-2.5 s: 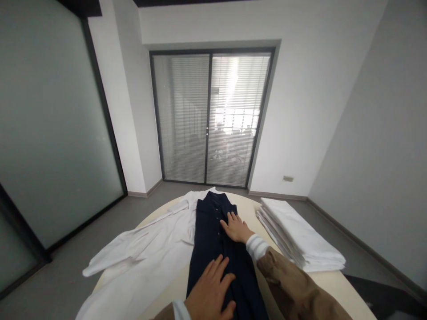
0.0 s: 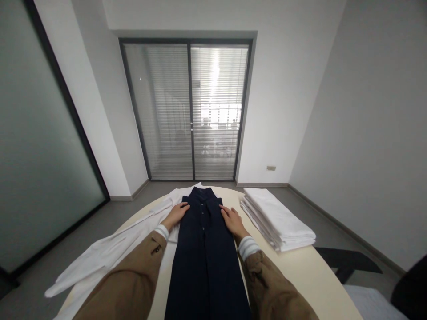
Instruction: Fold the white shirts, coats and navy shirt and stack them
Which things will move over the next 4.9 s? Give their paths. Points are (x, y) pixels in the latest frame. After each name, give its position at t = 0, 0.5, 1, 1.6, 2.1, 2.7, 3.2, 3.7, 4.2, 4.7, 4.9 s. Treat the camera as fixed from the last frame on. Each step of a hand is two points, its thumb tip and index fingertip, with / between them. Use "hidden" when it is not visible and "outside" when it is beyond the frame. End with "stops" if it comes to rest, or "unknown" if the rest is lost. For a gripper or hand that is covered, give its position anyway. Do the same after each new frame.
navy shirt: (204, 253) (205, 251) (206, 256) outside outside (213, 281) (213, 296) (212, 308) outside outside outside
left hand: (190, 205)/(189, 204) (191, 201)/(192, 198) (184, 209)/(177, 210) outside/(180, 317) (177, 276)/(171, 274) (193, 222)/(190, 226) (194, 253)/(192, 241) (175, 289)/(173, 275) outside (180, 292)/(179, 275) outside/(186, 276)
right hand: (222, 211)/(220, 206) (220, 204)/(219, 201) (230, 212)/(231, 194) outside (235, 262)/(236, 259) (233, 225)/(234, 225) (244, 230)/(240, 240) (241, 293)/(236, 275) outside/(233, 311) outside/(249, 315) outside/(243, 313)

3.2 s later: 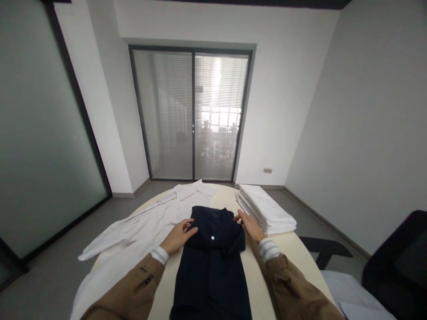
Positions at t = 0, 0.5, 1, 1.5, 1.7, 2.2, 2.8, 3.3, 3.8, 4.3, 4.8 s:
navy shirt: (212, 258) (212, 258) (211, 268) (211, 271) (211, 270) (214, 244) stops
left hand: (198, 227)/(196, 220) (186, 244)/(183, 239) (181, 278)/(189, 269) (189, 250)/(186, 243) (189, 278)/(191, 243) (199, 240)/(198, 228) (204, 260)/(203, 239) (200, 247)/(198, 235) (199, 257)/(202, 248) (199, 264)/(204, 258) (197, 280)/(199, 275)
right hand: (237, 212)/(234, 221) (232, 249)/(230, 240) (238, 290)/(226, 262) (237, 282)/(238, 269) (240, 299)/(234, 267) (234, 245)/(232, 231) (234, 253)/(234, 238) (234, 253)/(233, 237) (241, 259)/(238, 252) (234, 266)/(230, 261) (234, 274)/(221, 272)

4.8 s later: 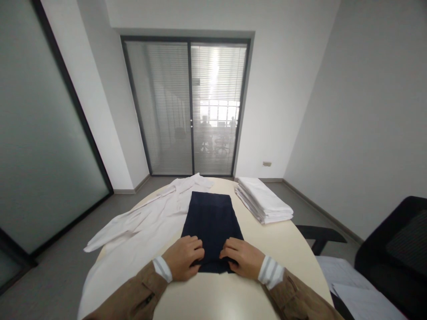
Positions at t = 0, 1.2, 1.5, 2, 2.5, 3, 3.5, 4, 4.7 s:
navy shirt: (212, 231) (212, 233) (214, 240) (214, 242) (214, 244) (214, 246) (215, 246) (215, 244) (214, 240)
left hand: (198, 266)/(199, 262) (215, 273)/(225, 243) (223, 290)/(230, 251) (228, 294)/(229, 251) (191, 205)/(192, 196) (195, 206)/(195, 200) (192, 203)/(194, 203) (194, 199)/(195, 198) (197, 201)/(196, 200)
right hand: (232, 260)/(220, 258) (221, 254)/(222, 259) (206, 224)/(205, 209) (209, 214)/(211, 203) (215, 212)/(216, 205) (221, 213)/(226, 205) (230, 205)/(229, 202) (228, 204)/(226, 203) (228, 216)/(226, 206)

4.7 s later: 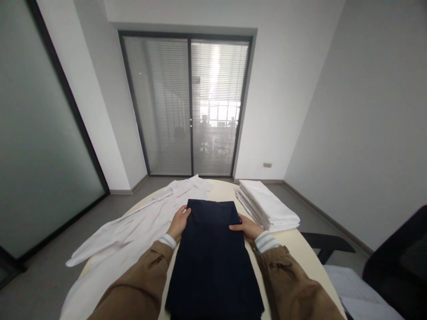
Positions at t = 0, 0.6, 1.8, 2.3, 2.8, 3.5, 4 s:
left hand: (194, 208)/(194, 207) (199, 239)/(201, 219) (194, 222)/(195, 216) (200, 224)/(201, 215) (214, 257)/(208, 229) (210, 253)/(198, 227) unknown
right hand: (230, 226)/(227, 214) (235, 234)/(231, 224) unknown

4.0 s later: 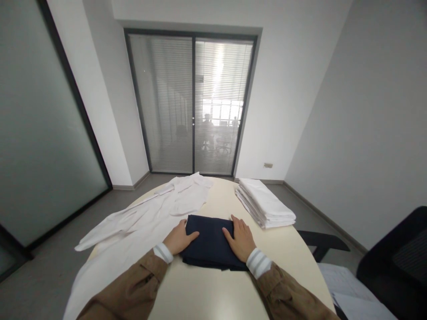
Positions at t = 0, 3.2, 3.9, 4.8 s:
navy shirt: (212, 241) (263, 193) (266, 195) (266, 195)
white long-sleeved shirt: (145, 233) (142, 226) (170, 235) (191, 230)
right hand: (225, 228)/(232, 216) (240, 191)/(247, 187) (203, 231)/(212, 219) (233, 221)/(230, 209)

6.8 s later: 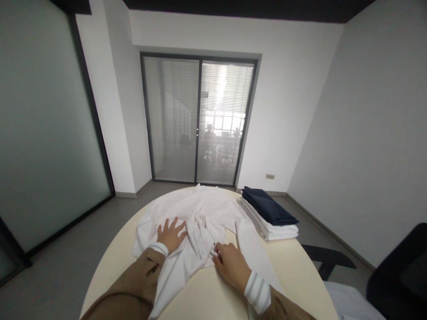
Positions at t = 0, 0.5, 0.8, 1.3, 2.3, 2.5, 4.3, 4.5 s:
white long-sleeved shirt: (193, 233) (197, 240) (198, 248) (200, 253) (194, 249) (193, 246) (194, 249) (194, 250)
left hand: (185, 232)/(185, 223) (183, 231)/(185, 225) (186, 243)/(186, 228) (201, 246)/(199, 228) (193, 255)/(199, 237) (197, 248)/(196, 228) (127, 206)/(127, 207) (141, 208)/(136, 207)
right hand: (216, 256)/(216, 253) (257, 217)/(256, 212) (255, 231)/(254, 230) (243, 278)/(238, 246) (236, 226)/(233, 216) (229, 220)/(228, 212) (220, 278)/(213, 234) (207, 276)/(201, 235)

